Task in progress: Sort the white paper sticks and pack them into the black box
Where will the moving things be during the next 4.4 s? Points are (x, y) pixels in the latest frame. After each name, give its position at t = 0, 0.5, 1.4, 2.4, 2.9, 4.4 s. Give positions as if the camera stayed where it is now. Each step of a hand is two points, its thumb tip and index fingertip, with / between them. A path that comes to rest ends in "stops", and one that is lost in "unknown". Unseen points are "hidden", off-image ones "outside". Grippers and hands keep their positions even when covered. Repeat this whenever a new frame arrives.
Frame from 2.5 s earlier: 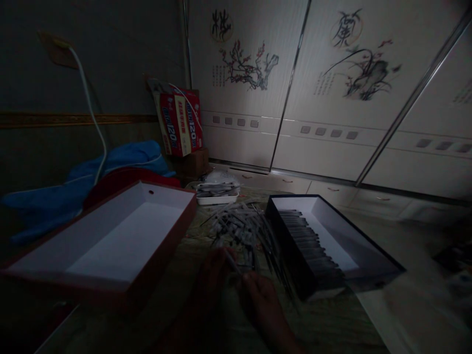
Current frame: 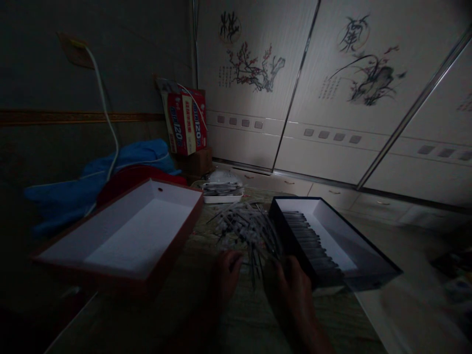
translucent pen-like stick: hidden (243, 262) hidden (229, 253) (229, 252) (241, 256)
thin dark pen refill: (276, 260) (258, 266) (260, 267) (256, 261) (242, 262) hidden
right hand: (278, 264)/(278, 267) (265, 272)/(264, 269) (266, 276)/(264, 275) (262, 264)/(264, 261) (251, 272)/(244, 268) (257, 269)/(256, 268)

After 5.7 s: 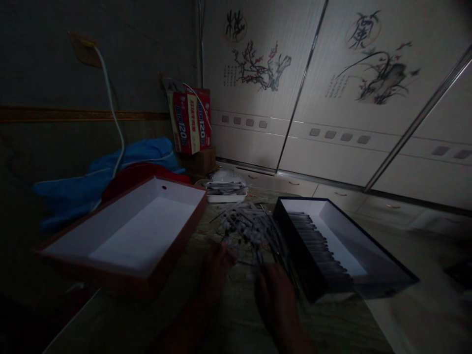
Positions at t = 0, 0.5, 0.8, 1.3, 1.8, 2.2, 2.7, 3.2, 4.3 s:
translucent pen-like stick: (230, 253) (222, 247) (223, 248) (228, 252) (241, 256) (243, 258) (236, 253) (241, 256) (244, 256)
left hand: (228, 244)/(228, 250) (229, 244)/(230, 251) (229, 244)/(230, 252) (232, 246)/(232, 251) (243, 252)/(243, 255) (244, 253)/(245, 258) (239, 247)/(241, 255) (243, 249)/(242, 255) (245, 251)/(243, 256)
right hand: (261, 276)/(258, 273) (261, 248)/(259, 247) (260, 248)/(257, 248) (260, 253)/(256, 252) (259, 267)/(255, 261) (260, 266)/(258, 263) (256, 273)/(252, 273) (257, 269)/(251, 264) (259, 266)/(253, 276)

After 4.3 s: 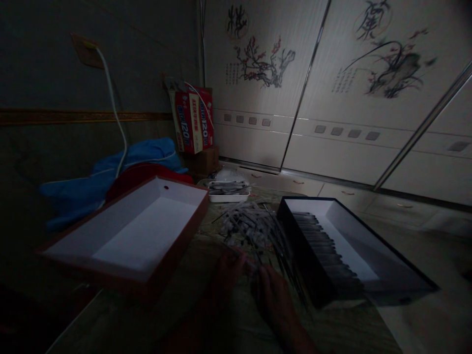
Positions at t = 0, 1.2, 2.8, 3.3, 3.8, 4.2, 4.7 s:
translucent pen-like stick: (246, 259) (245, 259) (246, 261) (263, 267) (248, 262) stops
left hand: (247, 254)/(245, 259) (247, 254)/(245, 258) (253, 265)/(253, 264) (254, 282)/(260, 284) (227, 242)/(228, 237) (230, 244)/(229, 244) (236, 249)/(236, 249)
right hand: (262, 270)/(255, 280) (260, 270)/(256, 282) (261, 270)/(254, 263) (279, 261)/(271, 259) (263, 275)/(257, 269) (269, 272)/(263, 267) (265, 274)/(260, 271)

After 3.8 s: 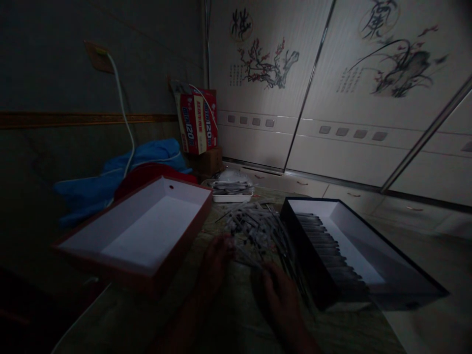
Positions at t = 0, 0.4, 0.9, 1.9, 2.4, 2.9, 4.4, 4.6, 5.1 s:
translucent pen-like stick: (251, 261) (255, 259) (252, 261) (248, 265) (299, 250) (325, 223) hidden hidden hidden
left hand: (230, 241)/(231, 236) (233, 242)/(232, 242) (239, 247)/(238, 247) (240, 247)/(244, 253) unknown
right hand: (265, 273)/(259, 268) (271, 271)/(266, 266) (267, 273)/(262, 270) (255, 271)/(254, 291) (299, 248)/(288, 252) (331, 222)/(326, 224) (279, 273)/(279, 278) (281, 273)/(282, 274) (284, 270)/(282, 261)

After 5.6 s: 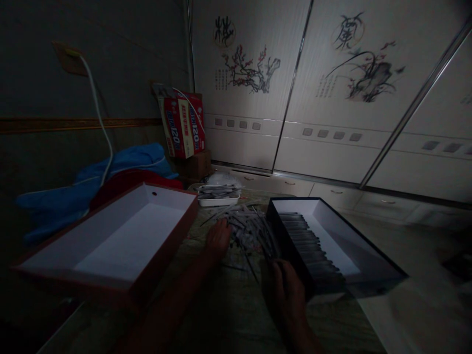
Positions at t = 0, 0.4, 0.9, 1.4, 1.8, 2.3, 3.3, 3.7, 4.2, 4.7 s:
translucent pen-like stick: hidden (229, 229) (209, 243) (210, 242) (210, 241) (219, 252) (224, 255) (220, 254) (220, 256) (222, 258)
thin dark pen refill: (271, 261) (266, 260) (252, 273) (250, 272) (251, 272) (245, 277) hidden hidden hidden hidden
left hand: (228, 233)/(233, 233) (233, 233)/(237, 229) (219, 250)/(221, 245) (221, 253)/(223, 250) (216, 248)/(216, 246) (226, 256)/(227, 255) (227, 256)/(227, 257) (220, 253)/(219, 252) (225, 253)/(222, 255) (229, 255)/(227, 257)
right hand: (276, 267)/(270, 265) (267, 268)/(263, 272) (255, 288)/(253, 296) (253, 289)/(253, 299) (255, 290)/(254, 300) (249, 292)/(248, 301) (262, 274)/(254, 276) (260, 267)/(257, 271) (252, 253)/(245, 253) (256, 264)/(255, 264)

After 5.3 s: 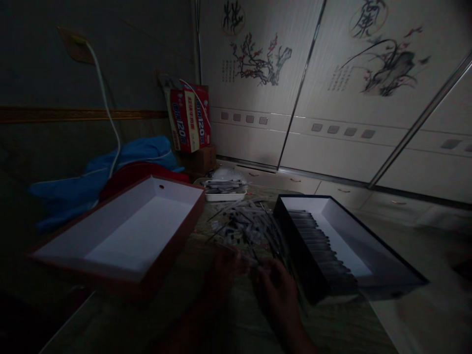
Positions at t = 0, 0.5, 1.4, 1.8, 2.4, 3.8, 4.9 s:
translucent pen-like stick: (242, 258) (243, 259) (245, 258) (244, 259) (245, 259) (261, 263) (257, 266)
left hand: (242, 253)/(238, 253) (245, 256)/(240, 254) (244, 254)/(240, 252) (246, 255)/(240, 254) (246, 255)/(241, 253) (241, 256)/(240, 253) (226, 241)/(225, 231)
right hand: (261, 269)/(259, 265) (262, 267)/(258, 274) (261, 271)/(258, 277) (262, 271)/(259, 279) (263, 269)/(258, 277) (268, 268)/(263, 266) (257, 281)/(252, 282)

